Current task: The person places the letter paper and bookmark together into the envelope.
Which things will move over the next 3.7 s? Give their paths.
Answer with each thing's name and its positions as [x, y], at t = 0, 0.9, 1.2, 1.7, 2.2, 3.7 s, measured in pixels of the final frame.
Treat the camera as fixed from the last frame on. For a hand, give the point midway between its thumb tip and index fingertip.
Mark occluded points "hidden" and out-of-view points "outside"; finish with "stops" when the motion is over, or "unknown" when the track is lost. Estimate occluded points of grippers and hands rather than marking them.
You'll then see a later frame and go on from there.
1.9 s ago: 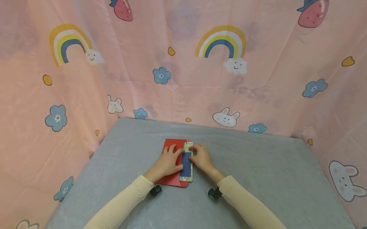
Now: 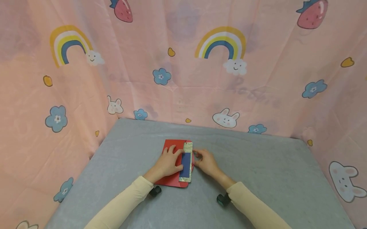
right hand: [198, 156] [195, 156] [194, 155] [191, 155] stops

